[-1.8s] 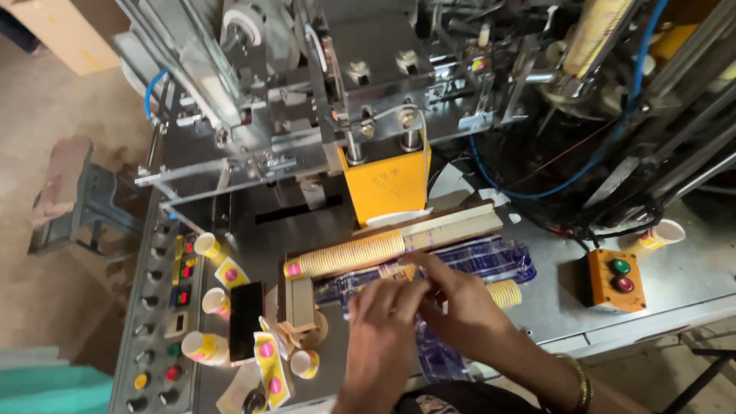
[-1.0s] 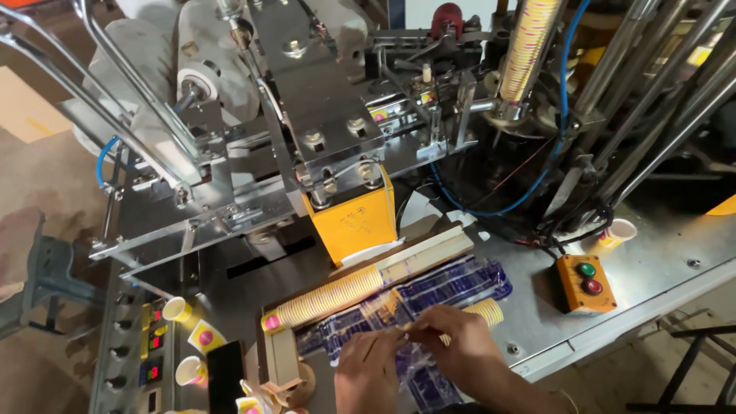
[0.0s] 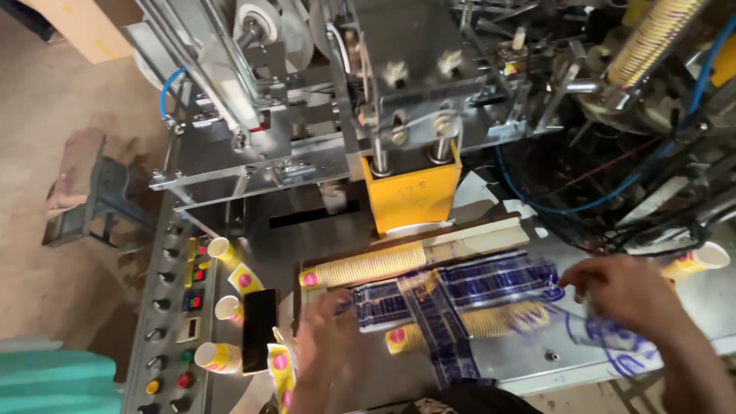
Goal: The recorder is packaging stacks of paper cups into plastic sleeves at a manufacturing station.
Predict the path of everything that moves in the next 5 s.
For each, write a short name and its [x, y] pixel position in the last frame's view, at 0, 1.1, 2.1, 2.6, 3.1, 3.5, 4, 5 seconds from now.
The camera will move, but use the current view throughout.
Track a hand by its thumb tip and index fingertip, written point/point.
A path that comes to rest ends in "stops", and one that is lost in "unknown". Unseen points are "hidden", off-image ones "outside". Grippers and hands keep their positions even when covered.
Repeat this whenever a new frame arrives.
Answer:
stack of yellow paper cups: [363, 267] [373, 322] outside outside outside outside outside outside
clear plastic sleeve with blue print: [598, 334] hidden [472, 302] outside outside outside outside outside
left hand: [349, 312]/[347, 295] [339, 273]/[331, 248] [504, 342]/[488, 299] unknown
right hand: [575, 279]/[559, 281] [499, 366]/[498, 374] [524, 317]/[533, 318] unknown

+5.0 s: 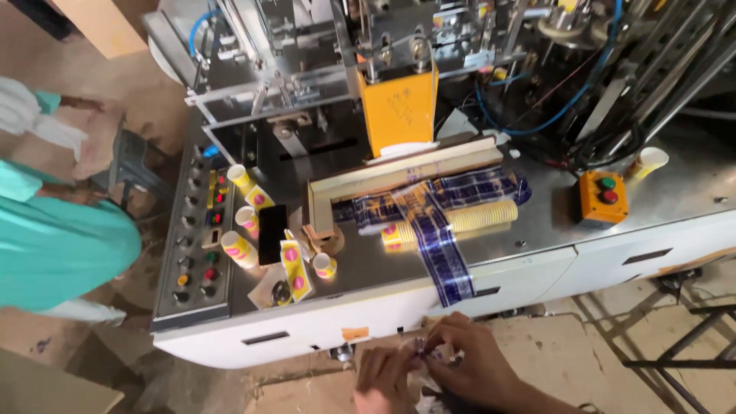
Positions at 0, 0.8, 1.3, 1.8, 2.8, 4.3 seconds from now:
stack of yellow paper cups: [423, 368] [405, 363] hidden hidden hidden hidden
clear plastic sleeve with blue print: [422, 354] [408, 343] [395, 370] hidden hidden hidden
stack of yellow paper cups: [452, 224] [452, 224] [452, 224] [452, 224] [431, 215] [369, 159]
small bundle of blue printed sleeves: [437, 245] [437, 245] [437, 245] [437, 245] [437, 245] [442, 194]
left hand: [408, 357]/[409, 350] [387, 349]/[391, 338] [396, 375]/[390, 364] unknown
right hand: [426, 360]/[431, 350] [418, 364]/[432, 364] [411, 373]/[411, 369] [455, 346]/[447, 340] [485, 216]/[487, 218] [494, 184]/[490, 181]

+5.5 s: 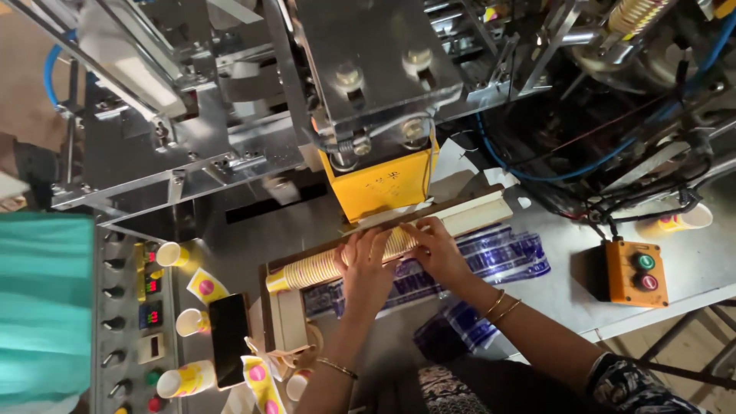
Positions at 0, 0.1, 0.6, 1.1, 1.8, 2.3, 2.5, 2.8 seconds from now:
small bundle of blue printed sleeves: [457, 330] [457, 330] [457, 330] [457, 330] [438, 309] [439, 333] [449, 345] [437, 355]
short stack of yellow paper cups: hidden hidden [444, 226] [537, 294] [508, 265] [474, 278] [463, 269] [408, 319]
left hand: [396, 264]/[386, 233] [401, 260]/[390, 228] [402, 251]/[391, 228] [364, 323]/[362, 315] [410, 311]/[407, 301] [424, 345]/[423, 308] [412, 337]/[412, 318] [393, 332]/[382, 297]
right hand: [411, 251]/[402, 224] [409, 253]/[400, 224] [445, 240]/[445, 211] [535, 311]/[538, 277] [503, 279]/[509, 247] [472, 290]/[476, 258] [458, 283]/[462, 252] [409, 328]/[401, 295]

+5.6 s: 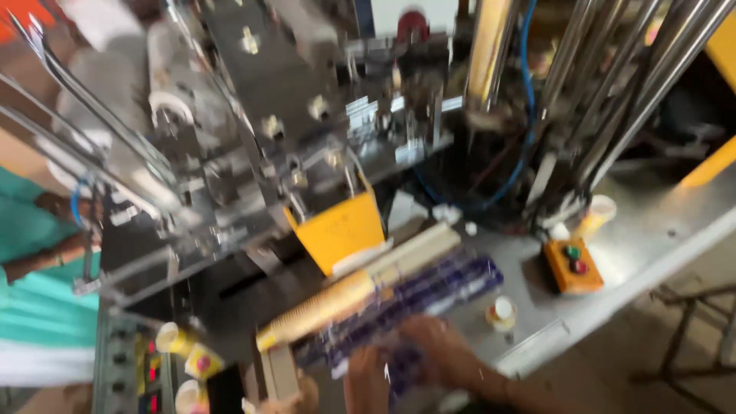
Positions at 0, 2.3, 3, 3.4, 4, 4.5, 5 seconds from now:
small bundle of blue printed sleeves: [403, 368] [384, 371] [384, 371] [380, 382] [370, 376] [380, 383] outside
long stack of yellow paper cups: [489, 48] [504, 98] [358, 310] [348, 307] stops
clear plastic sleeve with blue print: hidden hidden hidden hidden [379, 348] [380, 341] [360, 339]
left hand: [383, 358]/[381, 349] [397, 197]/[392, 143] [335, 384]/[334, 369] [359, 411]/[357, 410] [359, 386]/[346, 377] [319, 413]/[320, 402] [338, 368]/[317, 341]
right hand: [416, 370]/[404, 328] [660, 124]/[661, 130] [426, 290]/[433, 261] [435, 389]/[424, 379] [401, 327]/[398, 322] [433, 285]/[419, 279] [382, 328]/[374, 272]

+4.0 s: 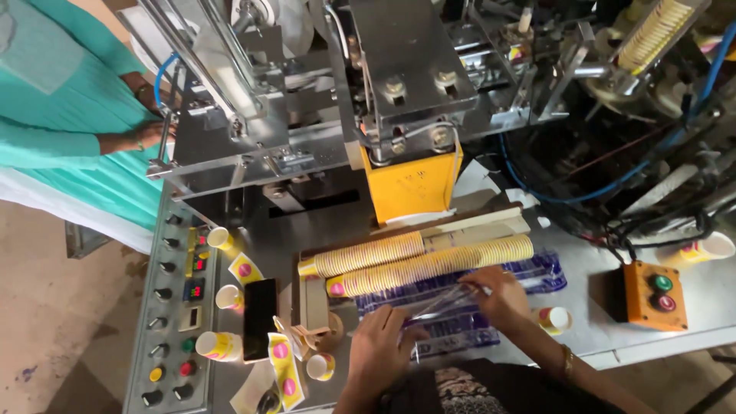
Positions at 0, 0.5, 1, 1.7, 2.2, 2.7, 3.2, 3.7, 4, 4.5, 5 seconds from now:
small bundle of blue printed sleeves: [443, 330] [427, 325] [355, 372] stops
clear plastic sleeve with blue print: [443, 301] [442, 293] [442, 292] [426, 316] [417, 336] [432, 321] [428, 328] [453, 324] [452, 319] [465, 332] [443, 304]
left hand: [420, 332]/[408, 320] [362, 337]/[364, 328] [407, 311]/[391, 280] [400, 309]/[406, 296] [384, 316]/[393, 309] [415, 318]/[388, 322] [396, 312]/[409, 311] [432, 318]/[431, 308] [442, 313]/[434, 308] [449, 313]/[441, 311] [438, 313]/[431, 287]
right hand: [466, 286]/[463, 281] [522, 257]/[509, 247] [471, 289]/[479, 230] [436, 309]/[441, 297] [438, 314]/[430, 303] [434, 306]/[440, 288] [437, 313]/[439, 303] [445, 318]/[446, 303] [458, 307]/[458, 302] [473, 322]/[475, 319] [454, 313]/[448, 289]

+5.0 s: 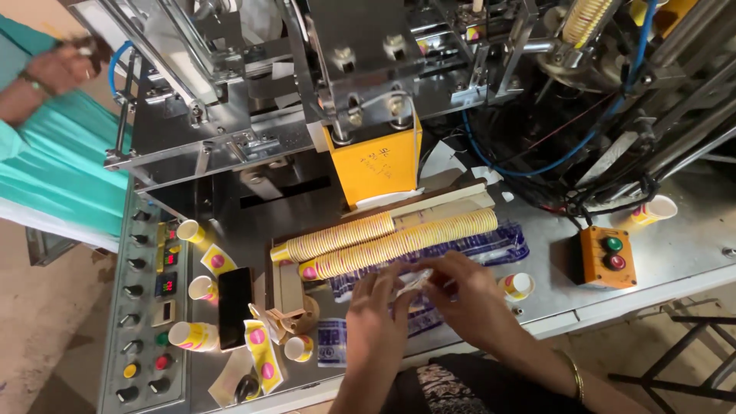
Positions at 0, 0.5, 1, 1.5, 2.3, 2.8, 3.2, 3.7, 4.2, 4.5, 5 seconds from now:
stack of yellow paper cups: [333, 238] [333, 238] [333, 238] [333, 238] [333, 238] [333, 238] [333, 238] [338, 230] [330, 223] [302, 274] [371, 288]
clear plastic sleeve with blue print: [414, 282] [411, 258] [428, 247] [476, 251] [457, 292] [432, 299] [498, 301] [427, 261] [419, 257] [420, 260] [423, 267]
left hand: [410, 291]/[402, 266] [399, 282]/[373, 255] [403, 280]/[399, 259] [408, 283]/[404, 273] [441, 334]/[444, 325] [425, 295]/[422, 272] [368, 290]/[367, 278] [286, 265]/[283, 240] [281, 266]/[279, 237] [269, 245]/[266, 223] [361, 223]/[348, 209]
right hand: [425, 289]/[418, 267] [424, 276]/[429, 282] [426, 268]/[428, 253] [421, 281]/[420, 278] [469, 256]/[461, 258] [441, 289]/[437, 269] [497, 289]/[497, 287] [400, 234]/[399, 237] [413, 233]/[410, 236] [409, 287]/[403, 288] [412, 248]/[422, 232]

